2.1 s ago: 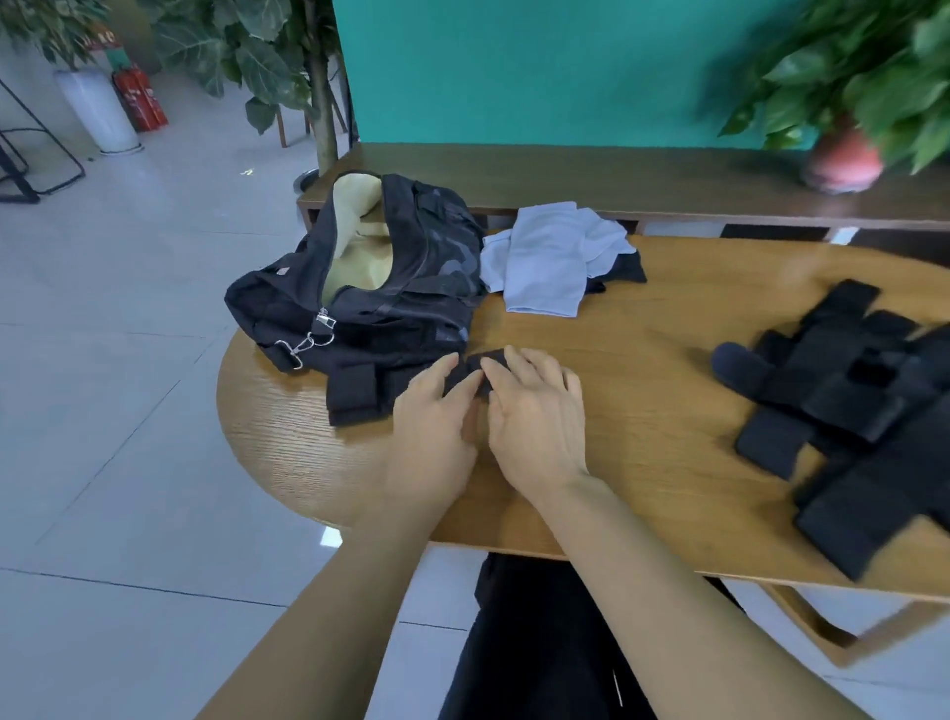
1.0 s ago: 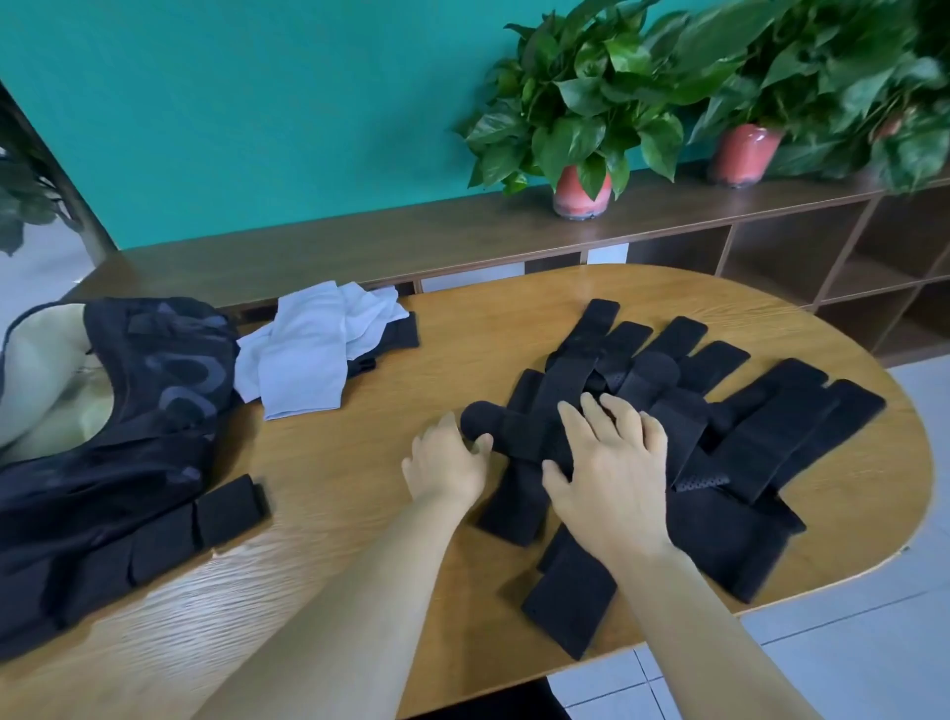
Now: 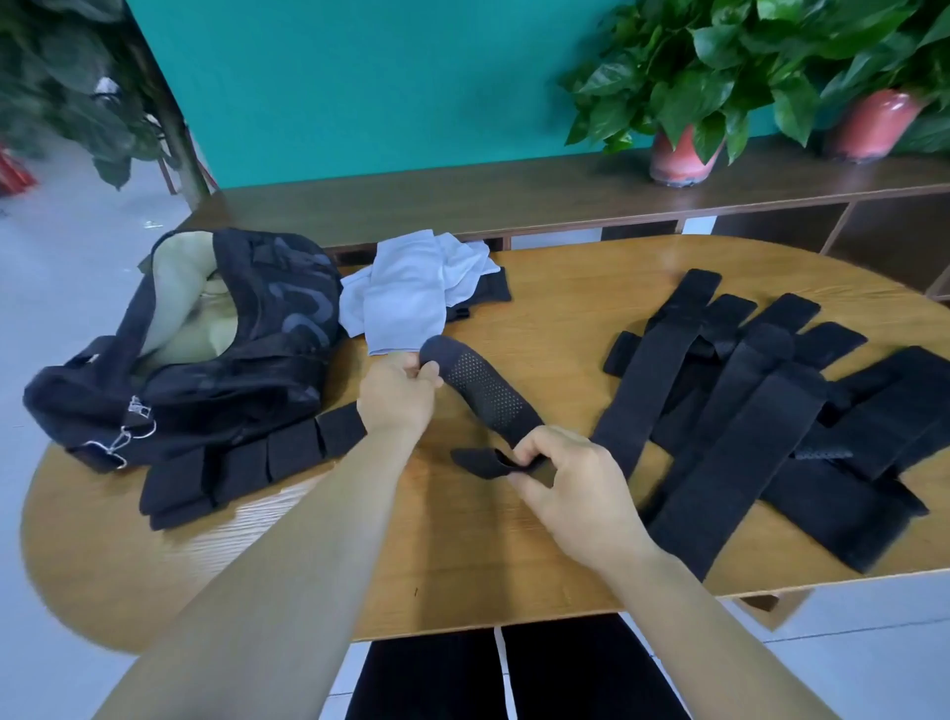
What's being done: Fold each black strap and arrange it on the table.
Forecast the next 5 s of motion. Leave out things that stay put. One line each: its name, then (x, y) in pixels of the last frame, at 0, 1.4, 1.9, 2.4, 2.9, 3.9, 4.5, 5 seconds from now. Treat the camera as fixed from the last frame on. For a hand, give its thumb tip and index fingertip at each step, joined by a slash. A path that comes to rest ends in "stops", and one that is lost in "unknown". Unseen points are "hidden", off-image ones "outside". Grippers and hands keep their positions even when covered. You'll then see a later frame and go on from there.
black strap: (508, 416) (507, 458) (494, 470) (492, 472) (494, 461) (494, 444) (481, 470) (479, 450)
left hand: (430, 361)/(434, 373) (485, 567)/(494, 522) (472, 567)/(482, 528) (467, 586)/(492, 512) (475, 498)/(472, 491) (476, 498)/(492, 457) (476, 529)/(485, 507) (462, 466)/(450, 486)
right hand: (513, 474)/(515, 469) (491, 465)/(491, 408) (480, 413)/(485, 383) (543, 557)/(487, 497) (506, 492)/(514, 455) (510, 501)/(515, 494) (503, 534)/(505, 498) (503, 461)/(515, 476)

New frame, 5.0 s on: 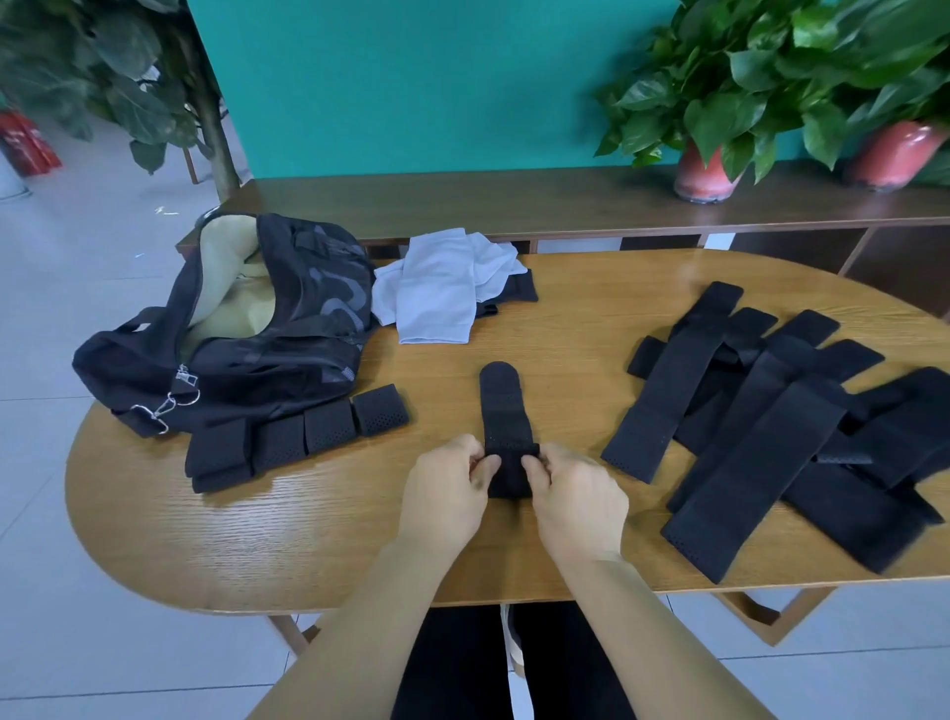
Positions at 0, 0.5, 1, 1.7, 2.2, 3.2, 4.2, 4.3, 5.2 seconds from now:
black strap: (508, 438) (504, 431) (516, 419) (525, 446) (528, 444) (522, 456) (508, 449) stops
left hand: (494, 451)/(481, 469) (490, 442)/(477, 429) (505, 475)/(509, 453) (505, 473)/(502, 464) (511, 444)/(501, 468) (516, 498)/(525, 439) (484, 440)/(474, 467) (486, 440)/(475, 464) (490, 473)/(502, 438)
right hand: (532, 448)/(543, 464) (510, 472)/(538, 469) (533, 480)/(531, 473) (542, 472)/(545, 461) (548, 452)/(552, 448) (549, 508)/(536, 467) (531, 432)/(540, 443) (530, 430)/(542, 440) (517, 516)/(515, 469)

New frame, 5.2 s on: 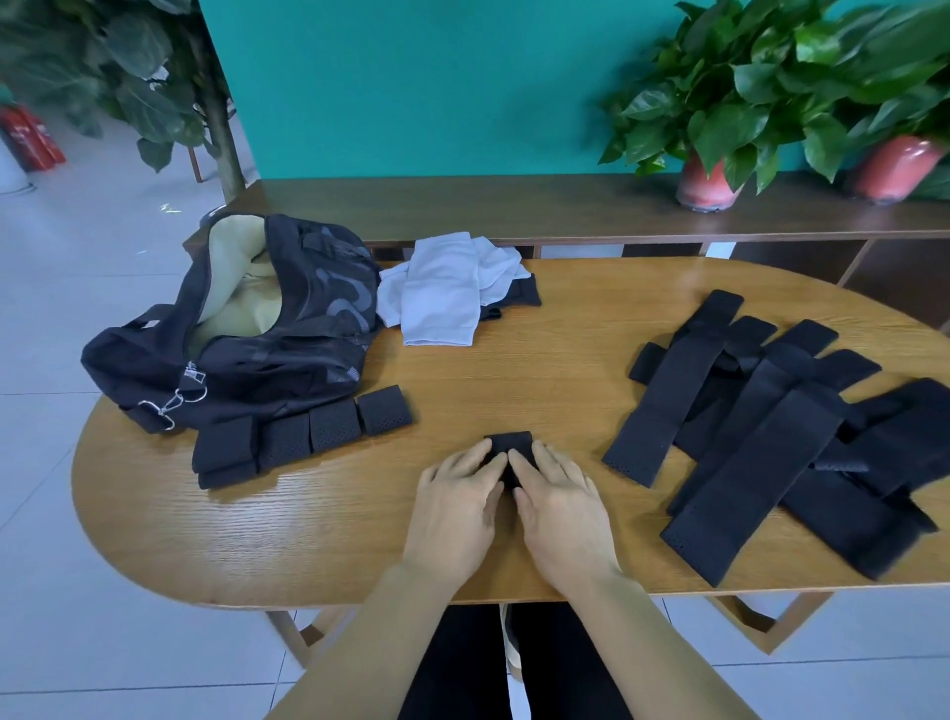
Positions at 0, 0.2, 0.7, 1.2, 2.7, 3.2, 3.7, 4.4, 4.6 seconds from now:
black strap: (511, 453) (507, 453) (351, 431) (277, 432) stops
black strap: (663, 405) (663, 405) (663, 405) (663, 405) (668, 400) (587, 425) (582, 424) (551, 443) (553, 442)
left hand: (492, 474)/(505, 440) (494, 485)/(502, 455) (348, 467)/(345, 433) (268, 461)/(261, 420) (610, 463)/(649, 422) (550, 523)/(599, 501) (576, 498)/(578, 479) (542, 516)/(548, 500) (551, 510)/(550, 495)
right hand: (518, 518)/(517, 471) (519, 500)/(513, 460) (373, 458)/(366, 421) (301, 471)/(301, 451) (692, 506)/(698, 469) (684, 513)/(689, 482) (607, 477)/(592, 467) (576, 416)/(541, 374) (575, 406)/(544, 370)

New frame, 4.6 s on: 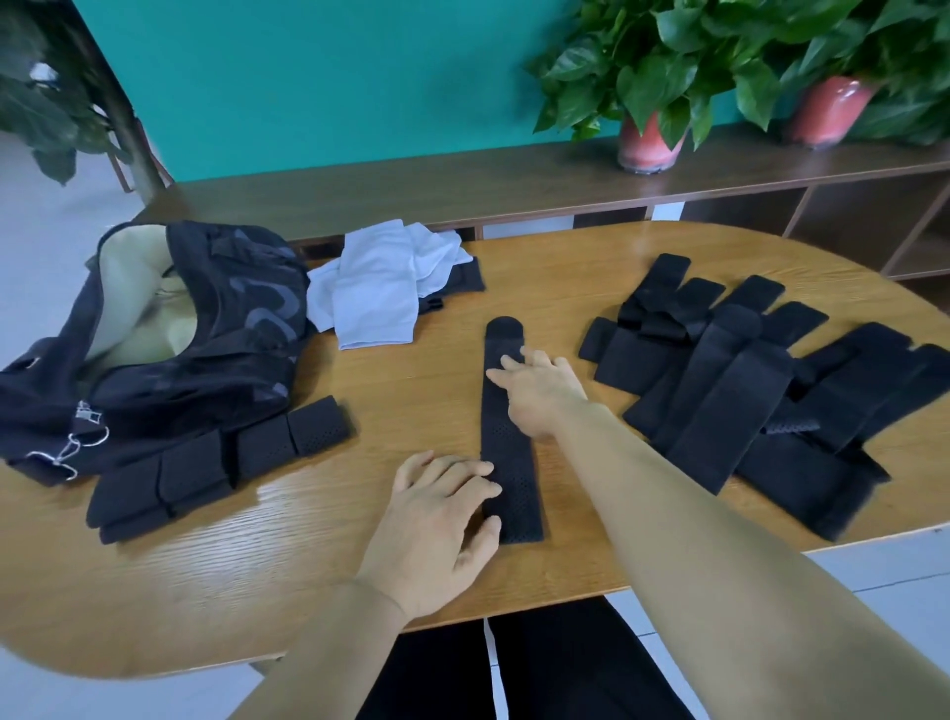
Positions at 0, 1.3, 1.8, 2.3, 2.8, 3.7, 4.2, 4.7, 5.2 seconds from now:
black strap: (508, 434) (493, 421) (497, 419) (476, 462) (480, 444) (477, 430) (466, 454) (465, 447) (465, 439)
left hand: (499, 514)/(501, 496) (492, 474)/(491, 445) (503, 487)/(501, 444) (476, 518)/(472, 521) (468, 473)/(461, 435) (481, 482)/(477, 445) (454, 482)/(461, 462) (455, 455)/(445, 481) (453, 460)/(466, 422)
right hand: (523, 395)/(489, 360) (527, 448)/(530, 426) (530, 481)/(517, 457) (520, 529)/(501, 496) (507, 485)/(511, 463) (505, 491)/(505, 485) (502, 479)/(501, 483) (499, 447)/(503, 437) (504, 480)/(495, 462)

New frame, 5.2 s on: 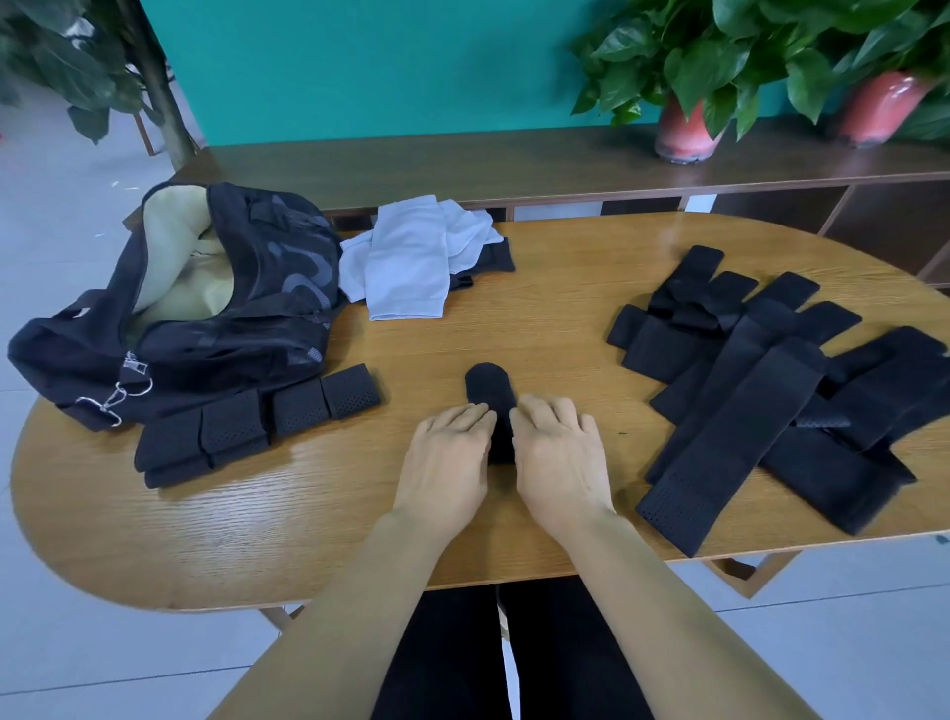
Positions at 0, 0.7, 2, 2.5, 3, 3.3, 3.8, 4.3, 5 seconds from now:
black strap: (497, 413) (498, 428) (501, 411) (441, 422) (293, 389) (284, 398) stops
black strap: (723, 380) (723, 380) (723, 380) (723, 380) (723, 380) (723, 380) (723, 380) (723, 380) (599, 382)
black strap: (733, 442) (733, 442) (733, 442) (733, 442) (733, 442) (733, 442) (733, 442) (733, 442) (637, 431)
left hand: (482, 433)/(496, 398) (479, 448)/(485, 411) (477, 416)/(476, 396) (419, 473)/(427, 422) (266, 440)/(272, 404) (254, 456)/(265, 409) (356, 462)/(373, 400) (652, 484)/(656, 449) (564, 513)/(570, 489)
right hand: (529, 456)/(522, 438) (522, 443)/(520, 432) (523, 414)/(529, 375) (457, 464)/(447, 416) (313, 417)/(304, 384) (313, 420)/(301, 392) (410, 408)/(389, 372) (701, 424)/(699, 382) (701, 438)/(719, 406)

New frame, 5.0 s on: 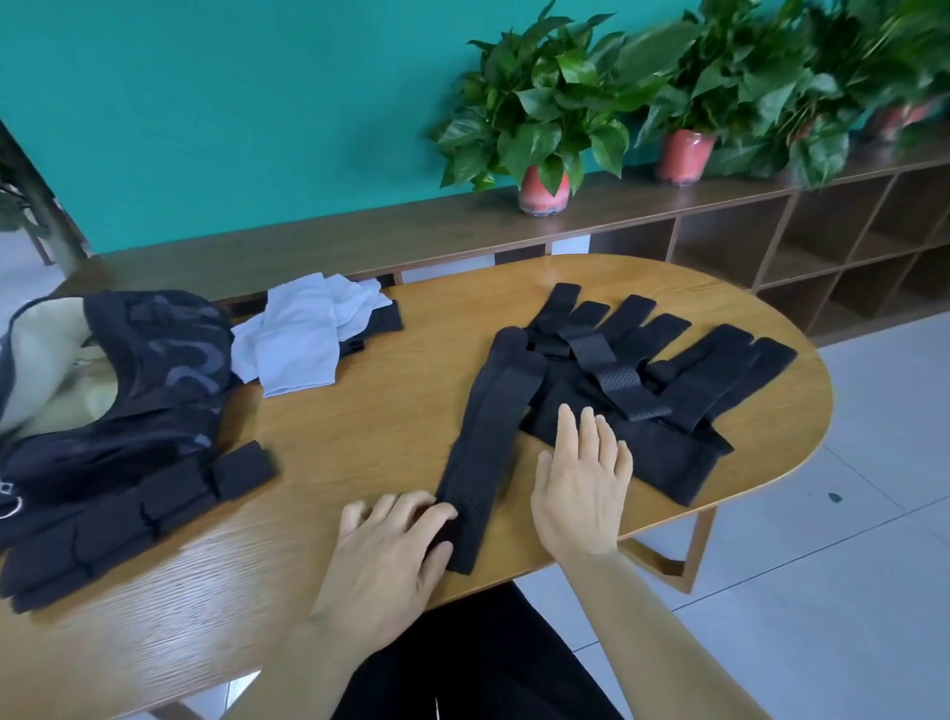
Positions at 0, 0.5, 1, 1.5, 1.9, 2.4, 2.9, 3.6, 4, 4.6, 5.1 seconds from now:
black strap: (477, 416) (451, 432) (442, 447) (419, 447) (417, 458) (417, 461) (410, 460) (413, 444) (412, 444) (414, 439) (402, 459)
black strap: (488, 453) (463, 451) (451, 443) (477, 427) (411, 417) stops
left hand: (444, 542)/(452, 519) (422, 510)/(442, 478) (410, 520)/(424, 471) (394, 492)/(405, 484) (402, 528)/(412, 510) (400, 532)/(407, 516) (380, 563)/(389, 480) (386, 486)/(375, 443) (390, 485)/(372, 441) (389, 481)/(392, 443) (383, 526)/(392, 472)
right hand: (556, 448)/(572, 418) (473, 461)/(486, 440) (493, 447)/(476, 428) (506, 439)/(493, 425) (432, 498)/(414, 474) (430, 430)/(389, 399) (441, 423)/(396, 393) (412, 472)/(420, 459) (417, 461)/(425, 444) (432, 507)/(421, 484) (409, 535)/(408, 506)

